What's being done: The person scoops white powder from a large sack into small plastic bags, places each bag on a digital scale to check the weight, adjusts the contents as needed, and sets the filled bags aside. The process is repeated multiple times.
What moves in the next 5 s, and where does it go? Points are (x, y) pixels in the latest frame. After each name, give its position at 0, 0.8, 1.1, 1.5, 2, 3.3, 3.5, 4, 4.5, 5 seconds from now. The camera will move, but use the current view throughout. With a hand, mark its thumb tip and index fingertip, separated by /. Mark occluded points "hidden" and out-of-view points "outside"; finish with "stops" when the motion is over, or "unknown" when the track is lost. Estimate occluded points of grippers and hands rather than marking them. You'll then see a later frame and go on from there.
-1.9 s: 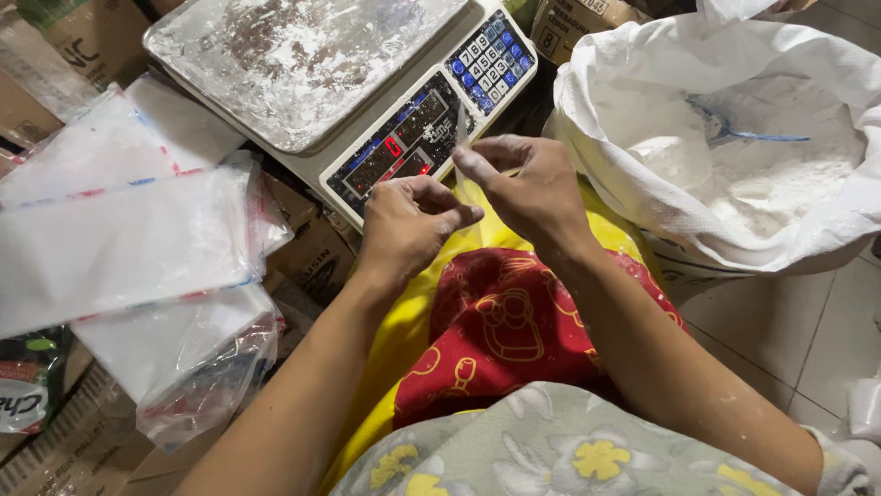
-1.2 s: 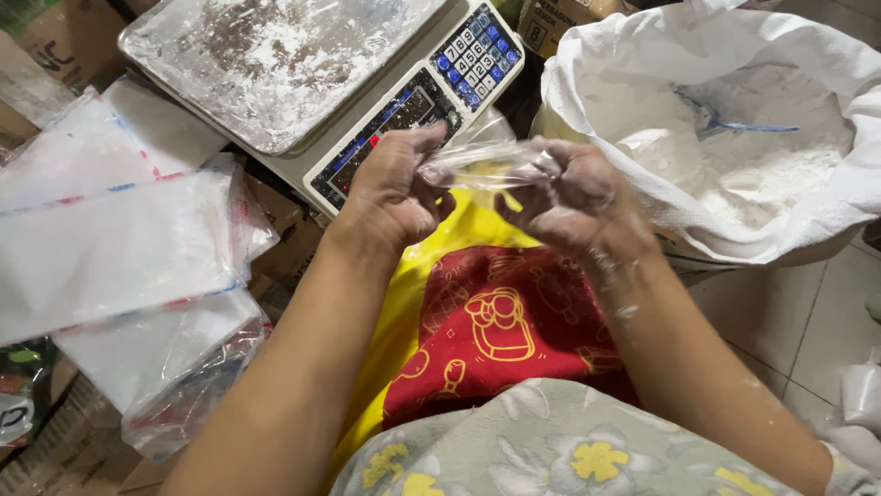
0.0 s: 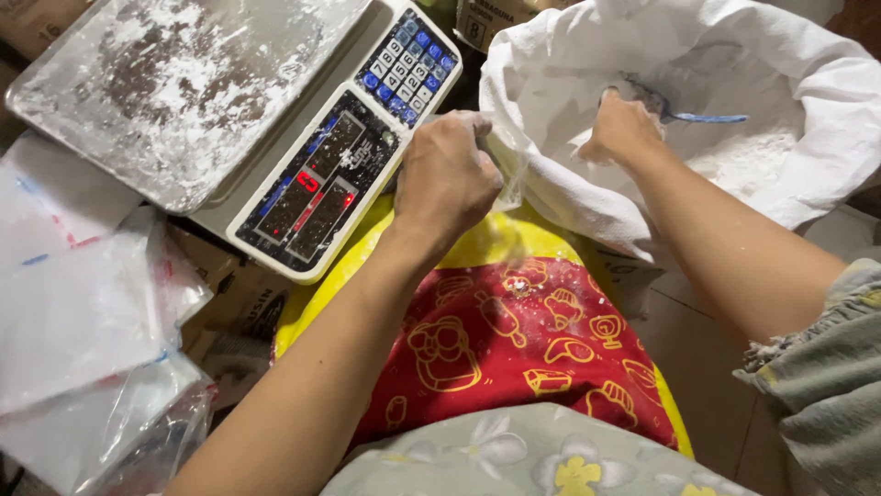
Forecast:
small clear plastic bag: (507, 179) (497, 187) (507, 190) (511, 186) (514, 157) (529, 154) (537, 135) (595, 102) (635, 120) (629, 135)
translucent plastic scoop: (595, 138) (608, 108) (597, 144) (574, 152) (587, 131) (588, 134) (610, 127) (749, 31) (758, 24) (768, 24)
left hand: (474, 151)/(492, 126) (471, 170)/(488, 138) (478, 174)/(494, 145) (479, 172)/(495, 140) (479, 136)/(498, 94) (490, 148)/(505, 102) (499, 130)/(511, 84) (637, 52)/(636, 52) (663, 66)/(685, 60) (671, 77)/(675, 51)
right hand: (581, 159)/(614, 107) (606, 161)/(614, 95) (579, 171)/(610, 163) (586, 143)/(586, 155) (627, 118)/(626, 132) (639, 132)/(633, 135) (671, 124)/(666, 125) outside outside outside

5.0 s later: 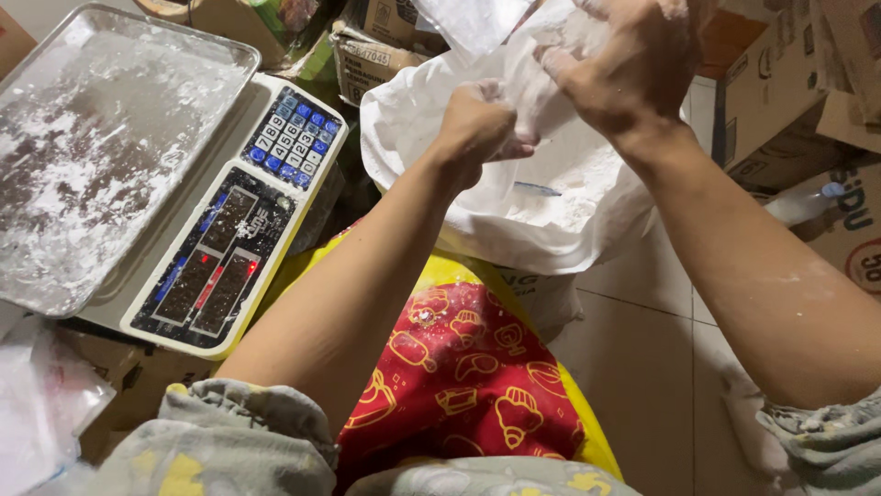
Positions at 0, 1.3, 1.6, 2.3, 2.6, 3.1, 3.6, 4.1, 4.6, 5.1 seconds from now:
small clear plastic bag: (496, 168) (498, 164) (501, 168) (489, 172) (476, 171) (443, 145) (314, 82) outside (17, 143) outside
translucent plastic scoop: (551, 72) hidden hidden hidden (565, 83) (509, 186) (435, 206) hidden hidden hidden
left hand: (511, 117)/(513, 95) (495, 129)/(492, 69) (492, 129)/(487, 71) (481, 136)/(481, 76) (463, 133)/(460, 73) (421, 97)/(428, 19) outside outside outside outside

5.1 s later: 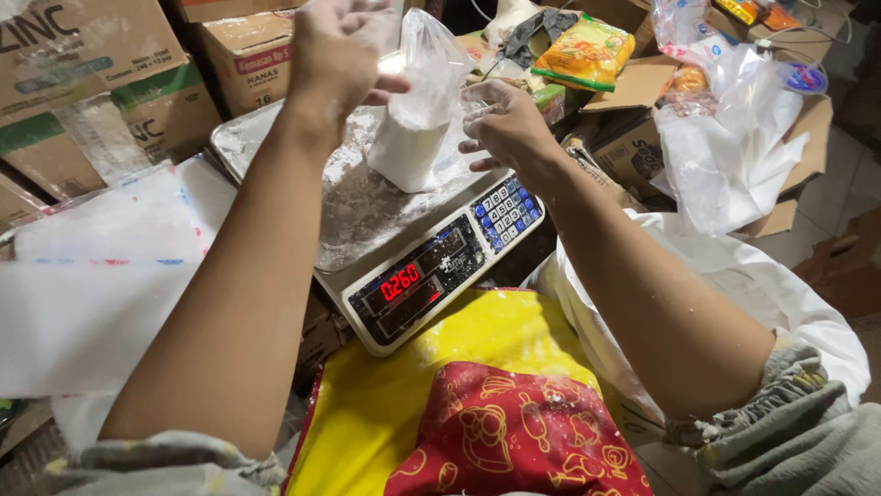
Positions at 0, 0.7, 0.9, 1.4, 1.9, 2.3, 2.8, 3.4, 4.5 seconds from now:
small clear plastic bag: (413, 121) (413, 121) (413, 121) (418, 136) (422, 92) (406, 121) (418, 145) (426, 138) (641, 403)
left hand: (378, 26)/(382, 6) (422, 78)/(430, 63) (377, 29)/(360, 20) (423, 57)/(416, 64) outside (370, 4)/(362, 8) (437, 98)/(409, 54) (438, 54)/(445, 81) (574, 395)/(561, 404)
right hand: (469, 126)/(468, 96) (494, 166)/(488, 153) (501, 107)/(494, 106) (456, 88)/(460, 91) outside (469, 39)/(456, 25) (431, 60)/(424, 81) (451, 39)/(442, 57) (811, 203)/(786, 224)

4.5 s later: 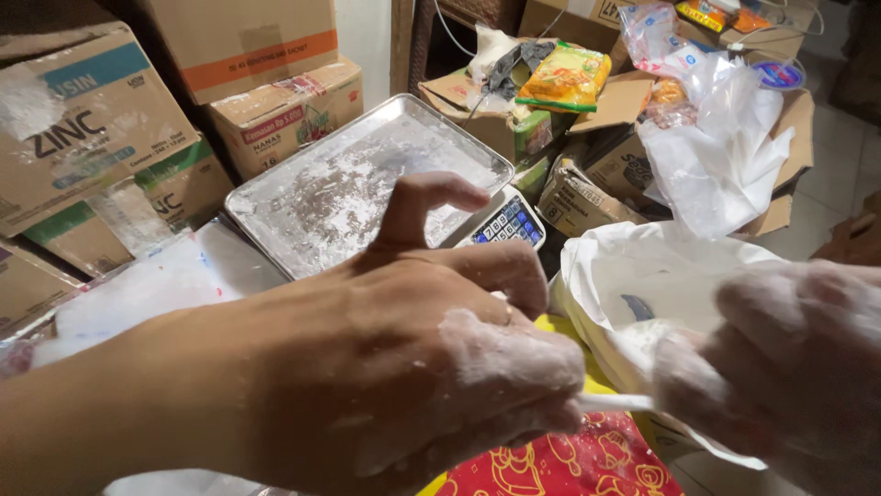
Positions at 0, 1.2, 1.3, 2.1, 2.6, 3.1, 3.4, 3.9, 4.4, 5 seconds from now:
small clear plastic bag: (606, 404) (775, 205) (720, 168) (478, 301) (461, 347) (463, 354) (467, 346) (452, 341) (460, 358) (477, 360)
right hand: (730, 202)/(719, 221) (698, 119)/(678, 98) (635, 110)/(628, 91) (513, 230)/(496, 236) (459, 287)/(455, 282) (450, 292)/(454, 287) (463, 299)/(451, 292) (466, 303)/(462, 287) (471, 304)/(477, 294) (481, 283)/(475, 307)

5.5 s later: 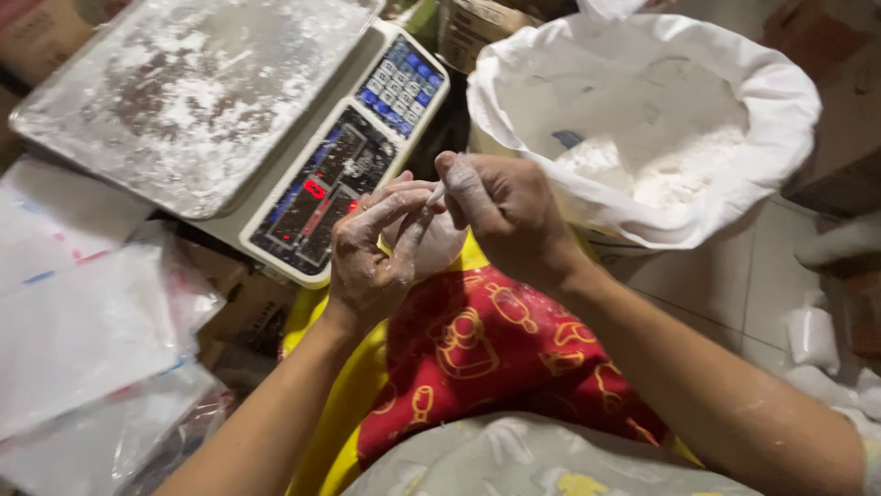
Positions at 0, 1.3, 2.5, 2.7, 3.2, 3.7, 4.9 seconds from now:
small clear plastic bag: (432, 237) (751, 360) outside outside outside hidden hidden
left hand: (429, 206)/(439, 196) (829, 340)/(802, 321) (737, 418)/(753, 397) (727, 414)/(749, 394) (753, 398)/(764, 380) (713, 338)/(738, 318) (412, 249)/(402, 229)
right hand: (458, 161)/(456, 208) (794, 351)/(760, 313) outside outside outside outside (534, 237)/(542, 214)

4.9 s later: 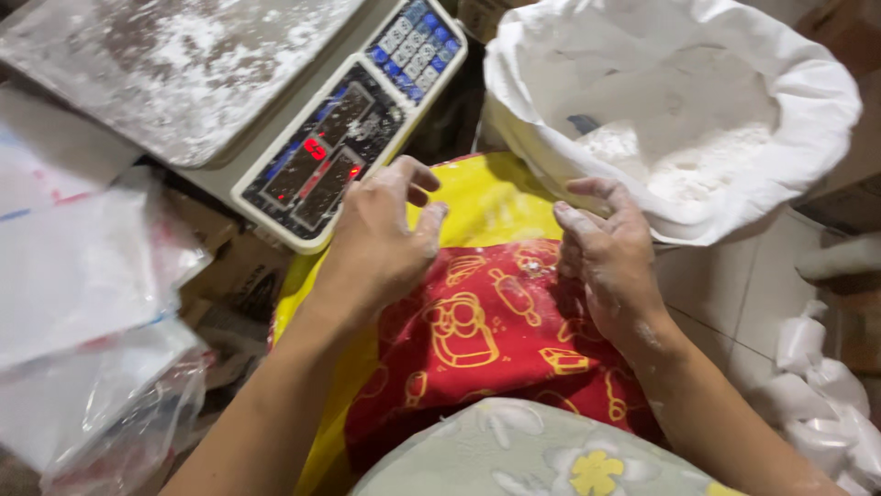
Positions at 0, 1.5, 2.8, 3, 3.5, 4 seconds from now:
small clear plastic bag: hidden hidden (150, 209) (159, 197) (266, 144) (456, 104)
left hand: (438, 207)/(429, 186) (57, 236)/(43, 242) (108, 224)/(61, 231) (136, 202)/(135, 216) (241, 197)/(293, 215) (386, 237)/(414, 239)
right hand: (562, 208)/(571, 187) (128, 233)/(171, 202) (164, 190)/(182, 188) (156, 120)/(173, 128) outside outside

